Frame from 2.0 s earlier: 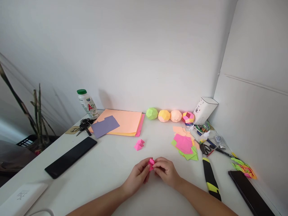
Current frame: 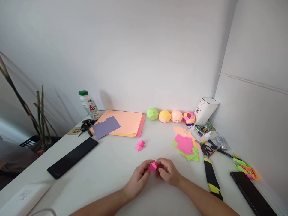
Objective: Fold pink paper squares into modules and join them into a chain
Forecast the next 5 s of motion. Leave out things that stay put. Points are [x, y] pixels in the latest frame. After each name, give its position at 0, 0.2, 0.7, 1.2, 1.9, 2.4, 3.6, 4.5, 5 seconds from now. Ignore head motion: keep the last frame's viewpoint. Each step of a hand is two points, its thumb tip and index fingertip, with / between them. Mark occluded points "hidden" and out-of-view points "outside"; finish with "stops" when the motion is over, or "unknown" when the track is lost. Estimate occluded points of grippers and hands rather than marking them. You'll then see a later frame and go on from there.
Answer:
left hand: [151, 169]/[155, 163] [153, 171]/[156, 163] [154, 167]/[150, 172] [154, 165]/[152, 172] [153, 164]/[153, 170] [156, 171]/[156, 173] [153, 170]/[150, 175] [154, 168]/[151, 176] [153, 167]/[149, 176]
right hand: [159, 172]/[156, 171] [156, 171]/[156, 173] [156, 175]/[156, 169] [156, 168]/[158, 170] [155, 170]/[152, 172] [155, 169]/[155, 170] [158, 172]/[158, 172] [157, 172]/[158, 171] [159, 169]/[154, 163]

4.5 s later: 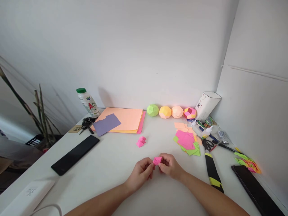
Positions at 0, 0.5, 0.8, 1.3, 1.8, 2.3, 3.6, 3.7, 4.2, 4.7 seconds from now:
folded pink paper module: [157, 161] [157, 161] [157, 160] [155, 161] [155, 161] [155, 162] [154, 157] [155, 156] [139, 150] [138, 146]
left hand: [155, 163]/[153, 171] [155, 162]/[151, 171] [153, 162]/[153, 169] [151, 159]/[150, 162] [151, 160]/[151, 161] [152, 160]/[151, 163] [149, 156]/[151, 157] [149, 158]/[151, 158] [165, 206]/[168, 172] [166, 208]/[169, 172]
right hand: [159, 167]/[159, 166] [161, 164]/[155, 158] [161, 160]/[156, 160] [158, 161]/[159, 167] [158, 161]/[160, 167] [157, 161]/[160, 167] [158, 158]/[156, 161] [158, 157]/[158, 159] [143, 150]/[143, 152] [141, 145]/[140, 146]

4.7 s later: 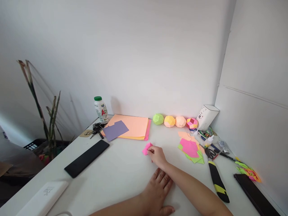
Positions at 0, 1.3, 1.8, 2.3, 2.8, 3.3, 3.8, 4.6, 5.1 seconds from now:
pink paper square: [190, 149] [190, 149] [189, 146] [188, 146] [183, 149] [168, 165] [168, 174] [168, 167] [167, 170]
right hand: [148, 152]/[147, 153] [183, 150]/[186, 153] [187, 154]/[186, 153] [187, 153]/[186, 149] [184, 150]/[179, 147] [171, 162]/[168, 163] [170, 181]/[164, 179] [171, 170]/[170, 173] [170, 178]/[167, 178]

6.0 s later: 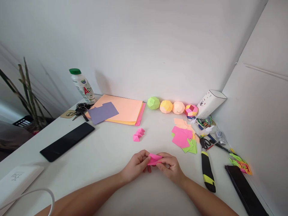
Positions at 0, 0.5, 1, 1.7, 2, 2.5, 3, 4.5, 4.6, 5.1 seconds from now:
left hand: [152, 156]/[151, 162] [155, 160]/[154, 164] [155, 160]/[154, 164] [154, 160]/[154, 164] [155, 160]/[154, 164] [153, 159]/[154, 164] [154, 160]/[154, 164] [156, 164]/[153, 171] [156, 164]/[153, 171] [155, 161]/[152, 166]
right hand: [158, 164]/[154, 167] [158, 162]/[158, 155] [157, 161]/[157, 163] [157, 161]/[156, 162] [157, 162]/[157, 163] [157, 161]/[157, 163] [157, 160]/[157, 163] [156, 167]/[156, 170] [156, 168]/[155, 171] [157, 165]/[156, 162]

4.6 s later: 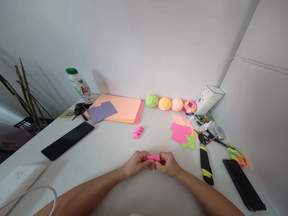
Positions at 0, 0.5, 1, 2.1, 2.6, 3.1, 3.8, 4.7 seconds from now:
pink paper square: [154, 158] [152, 154] [152, 156] [154, 153] [153, 154] [152, 154] [154, 154] [154, 152]
left hand: [155, 159]/[152, 166] [154, 156]/[151, 162] [154, 161]/[149, 163] [150, 150]/[150, 156] [151, 156]/[152, 152] [152, 150]/[151, 156] [155, 158]/[156, 156] [155, 156]/[154, 161]
right hand: [155, 163]/[155, 166] [156, 160]/[155, 158] [155, 161]/[156, 164] [157, 155]/[158, 160] [158, 155]/[154, 154] [156, 160]/[155, 153] [156, 157]/[154, 159] [156, 156]/[156, 158]

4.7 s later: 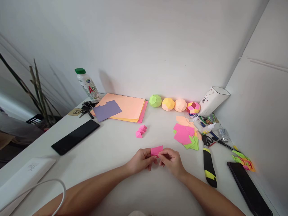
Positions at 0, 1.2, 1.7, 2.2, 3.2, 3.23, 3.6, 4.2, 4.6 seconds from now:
pink paper square: [157, 151] [156, 154] [156, 154] [157, 155] [158, 156] [159, 155] [159, 153] [157, 151] [157, 157]
left hand: [158, 156]/[156, 161] [157, 155]/[157, 159] [157, 158]/[154, 163] [155, 161]/[154, 163] [154, 163]/[154, 163] [154, 162]/[154, 163] [156, 155]/[150, 153] [154, 150]/[148, 151] [154, 151]/[156, 159]
right hand: [159, 155]/[159, 157] [160, 153]/[159, 161] [159, 154]/[161, 163] [159, 160]/[160, 163] [159, 158]/[160, 161] [160, 157]/[160, 160] [160, 155]/[160, 158] [162, 158]/[159, 152] [161, 155]/[160, 159]

